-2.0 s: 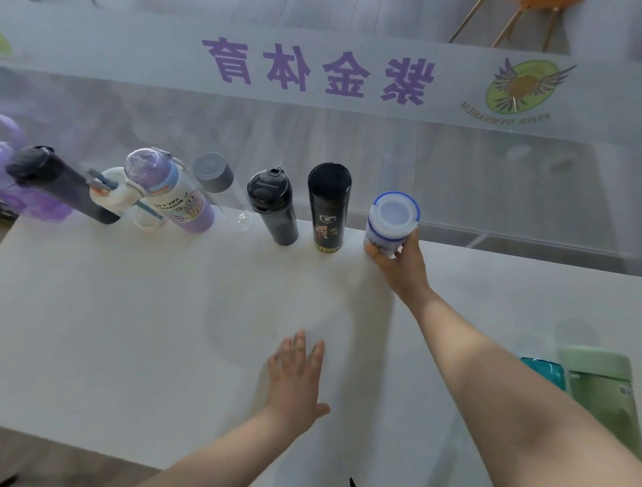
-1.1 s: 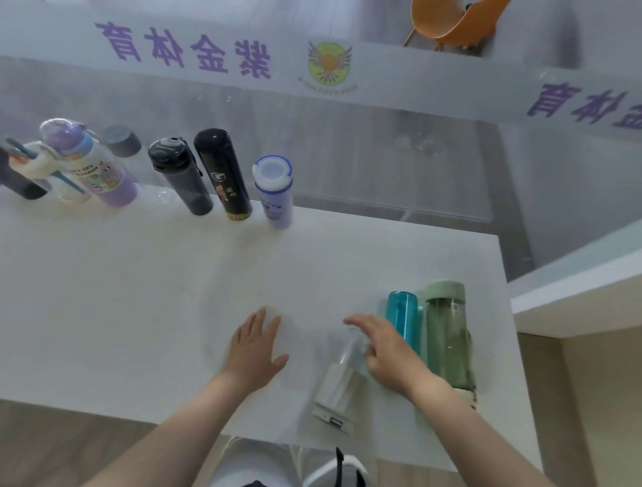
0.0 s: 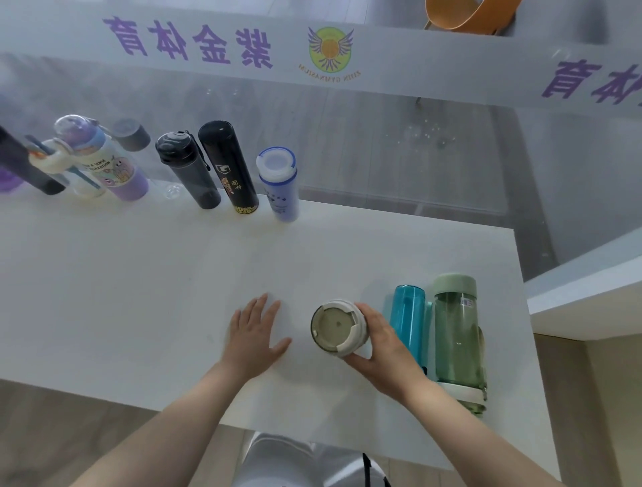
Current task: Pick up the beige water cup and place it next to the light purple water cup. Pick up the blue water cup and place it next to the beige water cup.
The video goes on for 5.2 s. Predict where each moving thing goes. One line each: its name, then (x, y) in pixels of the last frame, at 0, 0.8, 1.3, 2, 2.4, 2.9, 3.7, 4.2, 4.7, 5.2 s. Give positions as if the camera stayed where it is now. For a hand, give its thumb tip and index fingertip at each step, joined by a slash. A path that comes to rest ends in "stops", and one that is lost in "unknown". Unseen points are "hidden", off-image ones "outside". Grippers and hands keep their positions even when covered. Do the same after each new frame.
beige cup with clear base: (341, 329) (342, 254) (333, 202) (330, 190) stops
blue water bottle with strap: (408, 329) (408, 329) (408, 329) (408, 329) (408, 329) (408, 329) (392, 331) (392, 297) (407, 302) (400, 300)
left hand: (288, 337)/(276, 301) (266, 311)/(266, 288) (265, 313)/(266, 288) (265, 314)/(266, 289) (265, 312)/(266, 289) (272, 317)/(268, 292) stops
right hand: (337, 351)/(349, 305) (327, 274)/(347, 249) (319, 221)/(339, 206) (315, 209)/(334, 190) (342, 234)/(358, 212) (418, 330)/(384, 310) (392, 354)/(377, 319) (383, 316)/(398, 281) (383, 318)/(413, 295) (375, 312)/(396, 296)

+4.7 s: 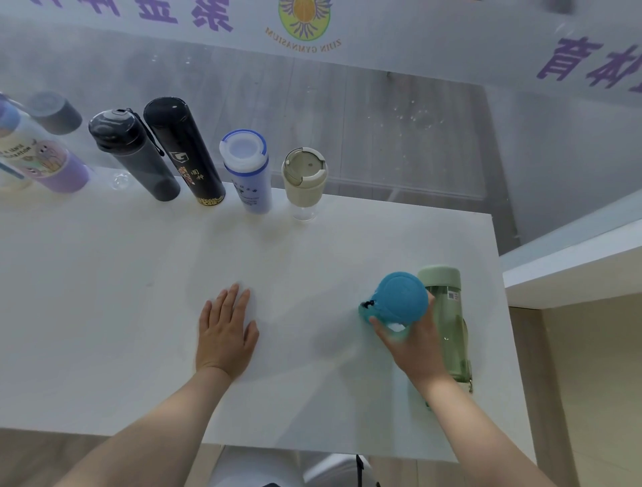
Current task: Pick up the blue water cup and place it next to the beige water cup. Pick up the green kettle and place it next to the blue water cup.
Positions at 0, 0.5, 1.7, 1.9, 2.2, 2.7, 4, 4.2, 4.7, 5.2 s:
blue water bottle with strap: (395, 302) (387, 300) (360, 186) stops
large green water bottle: (446, 336) (446, 336) (446, 336) (446, 336) (446, 336) (446, 336) (488, 331) (486, 299) (442, 266) (449, 234)
left hand: (249, 323)/(243, 294) (249, 322)/(243, 294) (249, 324)/(244, 295) (249, 324)/(244, 295) (248, 323)/(243, 296) (310, 341)/(317, 315) (474, 353)/(479, 289) (473, 324)/(464, 269) (413, 299)/(411, 246) (324, 320)/(319, 260)
right hand: (370, 319)/(400, 293) (361, 314)/(382, 293) (340, 202)/(370, 184) (337, 205)/(370, 188) (369, 242)/(392, 222) (446, 368)/(473, 341) (509, 365)/(547, 325) (488, 325)/(528, 282) (435, 271)/(478, 240) (436, 238)/(477, 213)

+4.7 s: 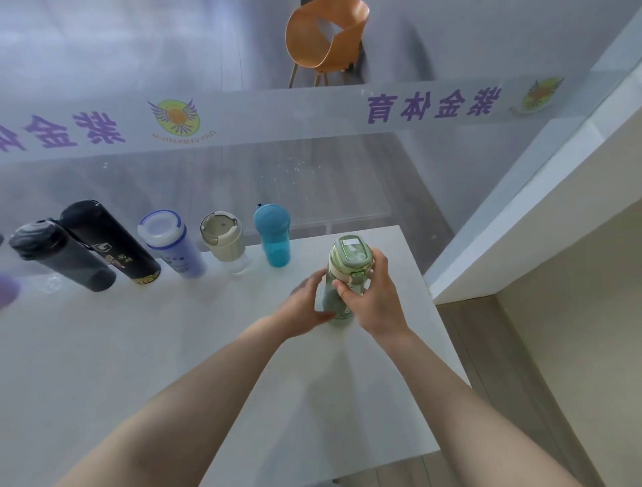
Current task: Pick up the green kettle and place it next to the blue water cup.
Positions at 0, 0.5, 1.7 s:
large green water bottle: (346, 278) (342, 252) (329, 215)
left hand: (338, 313)/(326, 269) (272, 358)/(257, 304) (267, 353)/(255, 303)
right hand: (335, 283)/(361, 249) (333, 257)/(358, 228) (319, 212)/(351, 185)

